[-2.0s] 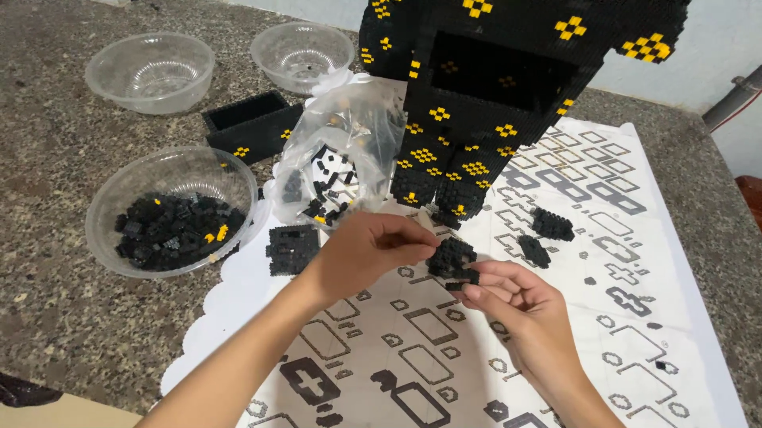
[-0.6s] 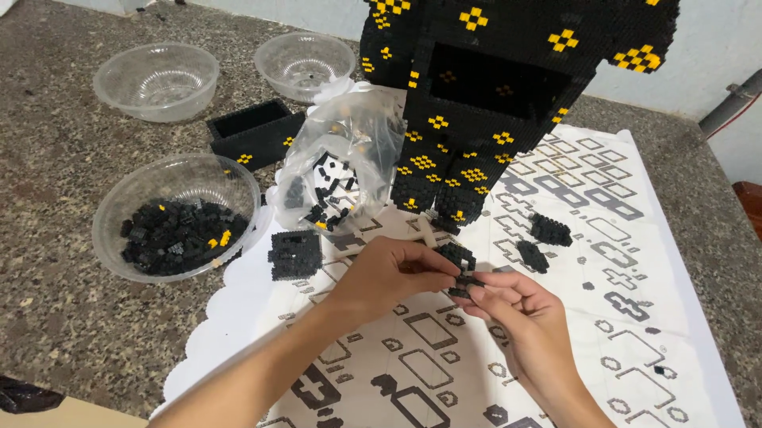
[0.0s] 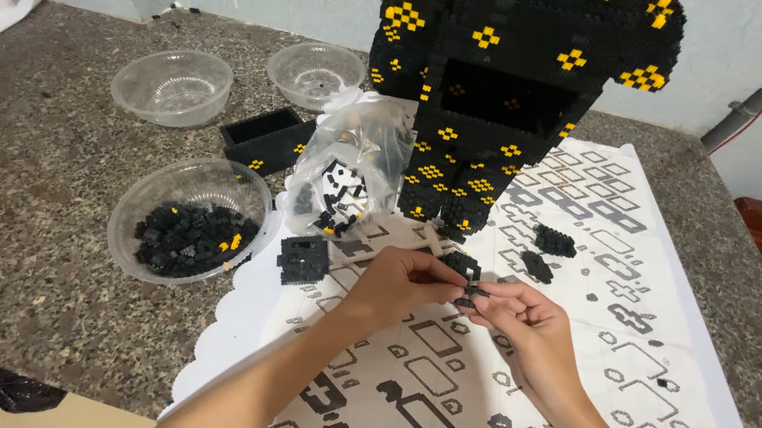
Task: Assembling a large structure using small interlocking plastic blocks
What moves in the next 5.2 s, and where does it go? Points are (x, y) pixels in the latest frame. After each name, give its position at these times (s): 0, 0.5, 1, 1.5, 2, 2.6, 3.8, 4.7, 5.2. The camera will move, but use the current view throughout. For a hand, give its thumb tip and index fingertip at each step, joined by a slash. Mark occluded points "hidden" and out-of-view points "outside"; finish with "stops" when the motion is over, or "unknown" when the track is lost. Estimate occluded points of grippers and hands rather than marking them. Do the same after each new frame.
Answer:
small black block frame assembly: (470, 296) (470, 295) (468, 297) (460, 299) (453, 318) (449, 313) (451, 325) stops
small white plastic hammer: (407, 244) (407, 244) (407, 244) (407, 244) (402, 249) (432, 311) (447, 307) (446, 310) (439, 301)
left hand: (459, 293)/(462, 286) (460, 292)/(463, 286) (458, 291)/(460, 287) (447, 289)/(451, 287) (398, 252)/(392, 245) (423, 305)/(425, 316) (434, 306)/(444, 306) (429, 304)/(431, 310) (434, 299)/(433, 307)
right hand: (480, 303)/(477, 287) (480, 303)/(479, 289) (478, 310)/(476, 291) (474, 303)/(467, 283) (451, 335)/(453, 289) (467, 330)/(447, 299) (461, 342)/(455, 278) stops

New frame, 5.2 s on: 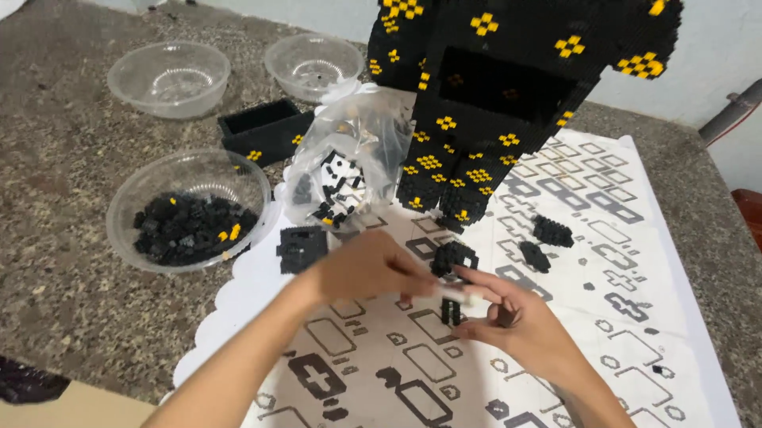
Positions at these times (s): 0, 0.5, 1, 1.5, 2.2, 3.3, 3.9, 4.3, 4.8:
small black block frame assembly: (451, 311) (455, 307) (463, 306) (457, 305) (457, 309) (458, 296) (463, 292) (467, 281) (470, 282)
small white plastic hammer: (438, 289) (412, 213) (406, 236) stops
left hand: (433, 287)/(433, 295) (387, 223)/(409, 210) (378, 236)/(403, 231) (388, 241)/(401, 235) (444, 303)/(451, 302) (444, 295)/(449, 288) (449, 295)/(453, 279) (333, 175)/(340, 168) (341, 203)/(353, 187)
right hand: (457, 332)/(454, 269) (451, 326)/(448, 282) (456, 324)/(447, 287) (471, 310)/(461, 285) (473, 310)/(466, 270) (479, 294)/(470, 273) (474, 302)/(472, 275) (478, 302)/(473, 264) (478, 299)/(474, 268)

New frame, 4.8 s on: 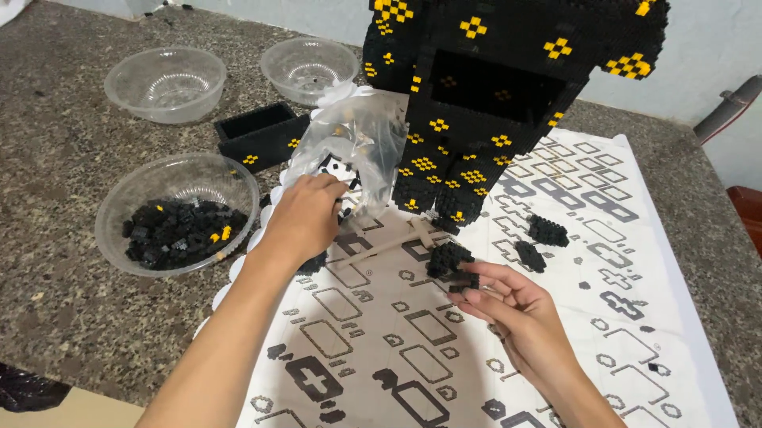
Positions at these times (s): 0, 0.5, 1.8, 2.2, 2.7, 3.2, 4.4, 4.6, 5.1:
left hand: (335, 205)/(347, 189) (336, 205)/(347, 213) (447, 273)/(456, 259) (446, 272)/(455, 256) (447, 273)/(456, 259) (448, 273)/(456, 259) (447, 274)/(455, 260) (449, 272)/(456, 262) (451, 272)/(458, 270)

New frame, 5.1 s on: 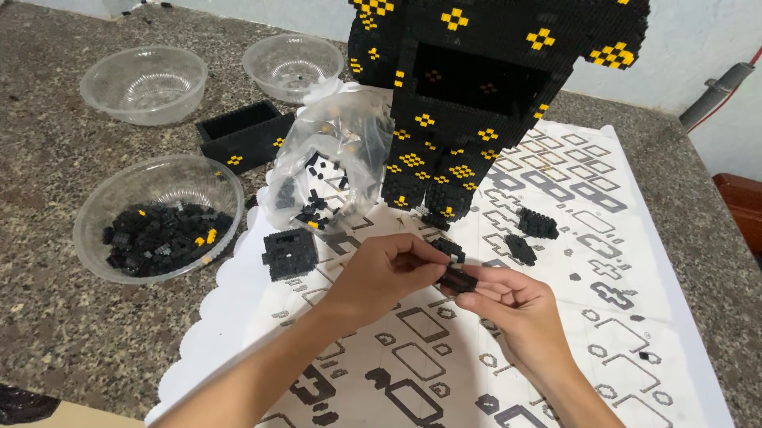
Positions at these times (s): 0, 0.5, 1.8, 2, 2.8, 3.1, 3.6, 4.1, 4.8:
small black block frame assembly: (458, 281) (452, 280) (433, 302) (433, 305) (437, 301) (440, 297) (447, 295) stops
small white plastic hammer: (392, 231) hidden (420, 288) (421, 294) (420, 252) (416, 241) (408, 239) (394, 237) (389, 241)
left hand: (441, 268)/(447, 265) (438, 269)/(446, 262) (412, 279)/(416, 286) (414, 287)/(404, 302) (406, 248)/(413, 253) (405, 239)/(410, 249) (398, 235)/(397, 254) (375, 243)/(394, 230) (374, 241)/(387, 227)
right hand: (462, 304)/(464, 270) (457, 301)/(452, 268) (450, 305)/(443, 283) (453, 304)/(442, 279) (449, 304)/(441, 287) (446, 307)/(444, 273) (460, 295)/(451, 263) (465, 292)/(458, 264) (464, 294)/(460, 266)

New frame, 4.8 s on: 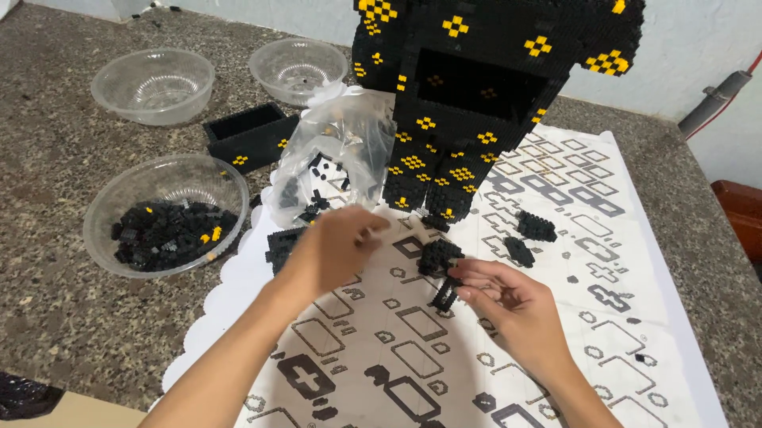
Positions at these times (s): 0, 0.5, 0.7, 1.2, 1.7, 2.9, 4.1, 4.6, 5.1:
small black block frame assembly: (446, 294) (457, 287) (460, 282) (458, 275) (455, 275) (478, 253) (478, 256) (489, 250) (471, 259)
left hand: (374, 241)/(387, 227) (294, 203)/(322, 172) (328, 188)/(333, 174) (324, 197)/(321, 206) (324, 199)/(336, 190) (357, 184)/(371, 184) (393, 215)/(399, 212) (392, 212)/(402, 207) (438, 261)/(446, 259)
right hand: (462, 294)/(459, 266) (470, 294)/(458, 263) (477, 287)/(467, 261) (472, 287)/(462, 264) (469, 295)/(464, 261) (489, 275)/(488, 247) (487, 278)/(486, 247) (500, 266)/(500, 239) (485, 274)/(482, 250)

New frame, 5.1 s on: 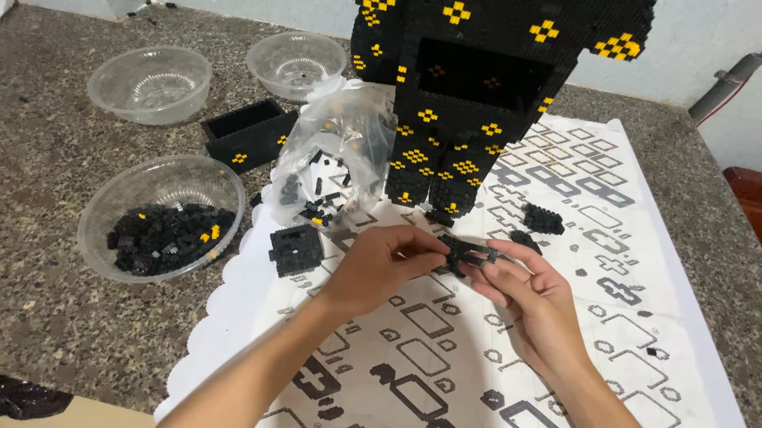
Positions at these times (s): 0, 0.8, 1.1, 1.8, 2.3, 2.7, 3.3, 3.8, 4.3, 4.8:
small black block frame assembly: (475, 254) (466, 266) (468, 269) (468, 269) (466, 271) (467, 272) (467, 272) (466, 278) (450, 286) (444, 291)
small white plastic hammer: (414, 221) (414, 221) (414, 221) (414, 221) (414, 221) (414, 221) (414, 221) (414, 221) (415, 224) (419, 261)
left hand: (440, 257)/(449, 255) (442, 269)/(447, 257) (443, 271)/(448, 260) (442, 271)/(449, 261) (440, 271)/(447, 262) (442, 271)/(449, 260) (441, 266)/(449, 260) (443, 272)/(448, 264) (417, 251)/(411, 229) (415, 264)/(417, 274)
right hand: (490, 270)/(486, 244) (473, 281)/(474, 256) (471, 281)/(475, 260) (471, 283)/(472, 259) (467, 289)/(472, 267) (467, 290)/(474, 270) (465, 295)/(474, 268) (460, 303)/(469, 262) (442, 300)/(442, 274) (452, 300)/(448, 282)

